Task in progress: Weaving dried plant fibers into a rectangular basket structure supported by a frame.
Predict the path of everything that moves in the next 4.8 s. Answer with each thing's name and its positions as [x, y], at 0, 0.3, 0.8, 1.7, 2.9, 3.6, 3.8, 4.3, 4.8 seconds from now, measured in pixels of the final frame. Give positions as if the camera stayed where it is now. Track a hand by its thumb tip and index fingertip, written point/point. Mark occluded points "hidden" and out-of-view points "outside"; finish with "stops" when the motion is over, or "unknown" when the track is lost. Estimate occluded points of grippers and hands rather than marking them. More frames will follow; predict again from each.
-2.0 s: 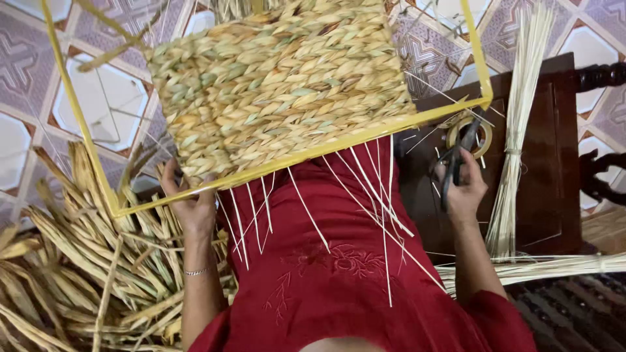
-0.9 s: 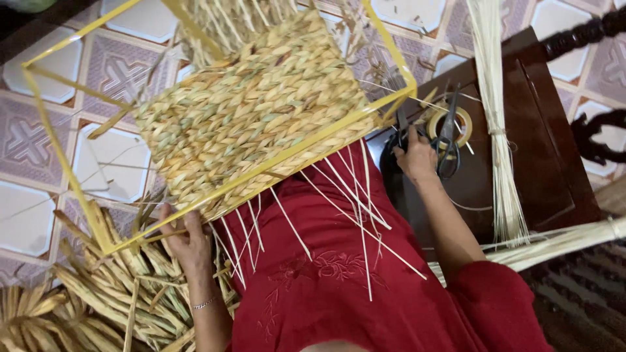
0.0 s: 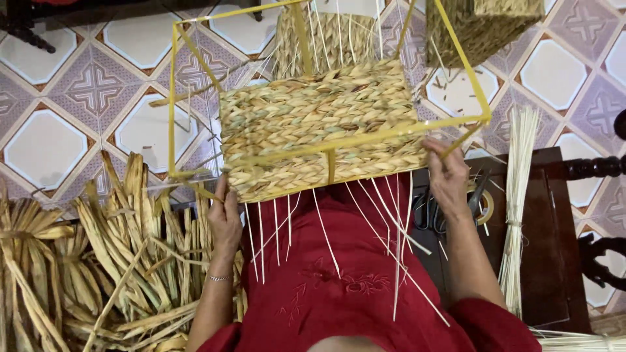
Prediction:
yellow basket frame with woven panel and white stakes: [321, 129] [320, 118] [328, 107] [323, 104] [337, 131] [337, 96] [339, 85] [340, 77] [334, 69]
left hand: [232, 192]/[221, 176] [228, 178]/[227, 162] [230, 153]/[234, 145] [223, 170]/[204, 154] [202, 213]/[200, 212] [342, 37]/[335, 42] [341, 8]/[336, 5] outside/[333, 7] outside
right hand: [432, 152]/[423, 145] [440, 146]/[434, 138] [439, 132]/[432, 124] [431, 151]/[427, 144] [471, 109]/[473, 131] [464, 143]/[448, 136] [458, 147]/[445, 141] [450, 143]/[438, 136] [446, 150]/[435, 143]

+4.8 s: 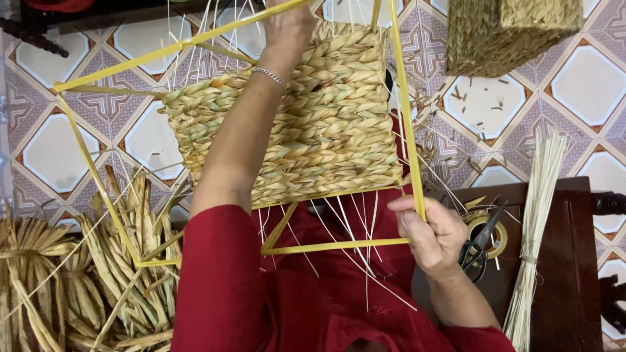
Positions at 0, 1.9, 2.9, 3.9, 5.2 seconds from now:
yellow basket frame with woven panel and white stakes: [291, 119] [319, 190] [309, 180] [315, 172] [330, 166]
left hand: [298, 6]/[304, 5] [294, 133]/[281, 138] [227, 226]/[224, 216] [230, 197]/[240, 193] [220, 157]/[227, 174]
right hand: [410, 213]/[398, 204] [448, 166]/[449, 192] [475, 192]/[460, 180] [497, 153]/[461, 150] [442, 65]/[433, 79]

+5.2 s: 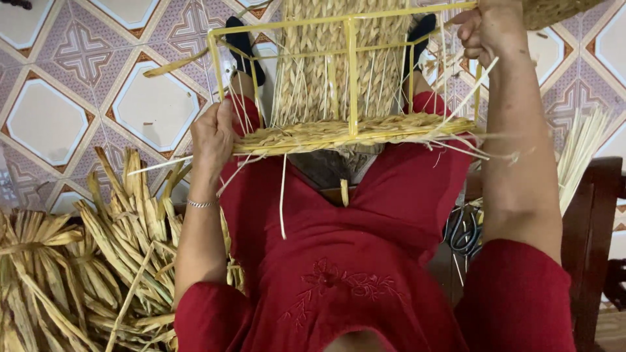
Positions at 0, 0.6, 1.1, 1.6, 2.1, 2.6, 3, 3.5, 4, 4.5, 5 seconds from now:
yellow basket frame with woven panel and white stakes: [350, 112] [355, 108] [351, 107] [351, 107] [343, 115] [342, 121] [345, 134] [342, 120] stops
left hand: [227, 101]/[235, 122] [222, 94]/[233, 107] [315, 172]/[316, 164] [421, 140]/[411, 81] [447, 117]/[445, 108] [417, 114]/[413, 108] [378, 161]/[388, 134] [386, 145]/[394, 93] [384, 146]/[388, 140] [385, 142]/[390, 133] [382, 157]/[383, 142]
right hand: outside/[469, 11] outside/[491, 16] [462, 150]/[454, 149] [432, 138]/[466, 89] [404, 142]/[428, 88] [419, 128]/[422, 123] [425, 124]/[421, 120] [417, 136]/[412, 134] [412, 130]/[413, 130] [410, 139]/[410, 134] [414, 128]/[418, 130]

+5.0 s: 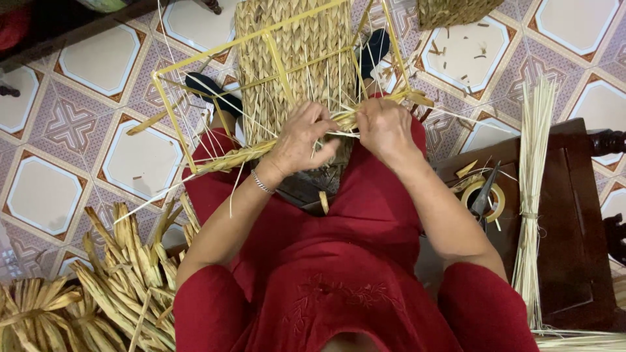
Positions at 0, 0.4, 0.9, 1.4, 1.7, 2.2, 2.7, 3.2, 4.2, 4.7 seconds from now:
yellow basket frame with woven panel and white stakes: [293, 115] [293, 109] [292, 112] [286, 110] [286, 107] [292, 110] [288, 118] [294, 136] [304, 172] [299, 163]
left hand: [334, 144]/[333, 130] [349, 108]/[354, 101] [351, 107]/[347, 110] [315, 81]/[319, 83] [307, 63]/[313, 53] [323, 99]/[329, 88] [320, 116]/[317, 109] [331, 141]/[332, 143] [349, 197]/[348, 188] [339, 170]/[332, 154]
right hand: [361, 113]/[365, 114] [362, 110]/[366, 113] [369, 100]/[378, 100] [384, 106]/[383, 87] [379, 111]/[383, 92] [389, 100]/[386, 90] [382, 102]/[380, 100] [382, 130]/[382, 126] [394, 189]/[394, 179] [388, 170]/[389, 162]

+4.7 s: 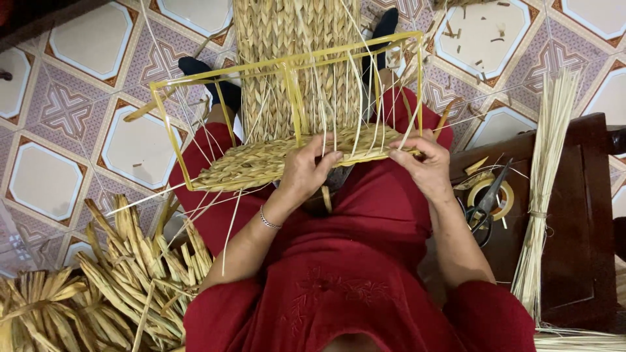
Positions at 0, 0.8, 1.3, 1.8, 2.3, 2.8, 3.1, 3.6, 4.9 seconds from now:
yellow basket frame with woven panel and white stakes: [298, 145] [297, 147] [299, 149] [301, 151] [303, 140] [301, 128] [301, 124] [302, 114] [312, 117]
left hand: [340, 154]/[334, 136] [354, 150]/[352, 145] [328, 147]/[328, 146] [340, 156]/[331, 128] [352, 149]/[337, 126] [349, 131]/[339, 95] [347, 95]/[343, 80] [366, 110]/[320, 56] [260, 131]/[265, 138]
right hand: [392, 154]/[394, 146] [390, 166]/[393, 155] [391, 170]/[393, 159] [392, 168]/[394, 159] [394, 156]/[396, 147] [395, 131]/[395, 126] [394, 131]/[396, 125] [395, 124]/[396, 117] [278, 138]/[279, 143]

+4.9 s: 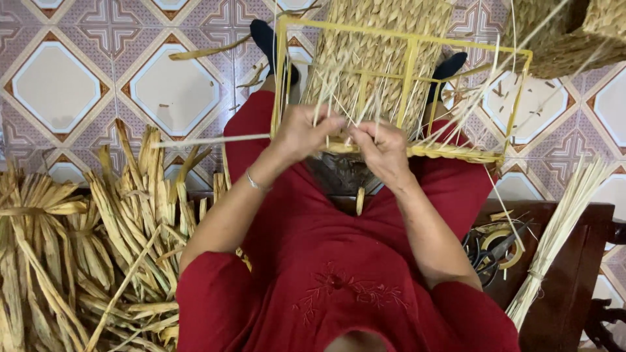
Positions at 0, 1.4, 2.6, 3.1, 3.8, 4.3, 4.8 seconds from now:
yellow basket frame with woven panel and white stakes: [396, 122] [392, 135] stops
left hand: [341, 118]/[340, 126] [322, 164]/[320, 162] [335, 189]/[333, 195] [330, 185]/[332, 185] [326, 177]/[327, 175] [347, 171]/[344, 163] [336, 175]/[337, 172]
right hand: [353, 130]/[351, 135] [365, 166]/[363, 160] [341, 175]/[349, 174] [341, 175]/[346, 171] [353, 206]/[365, 193] [435, 260]/[448, 241] [343, 180]/[347, 166]

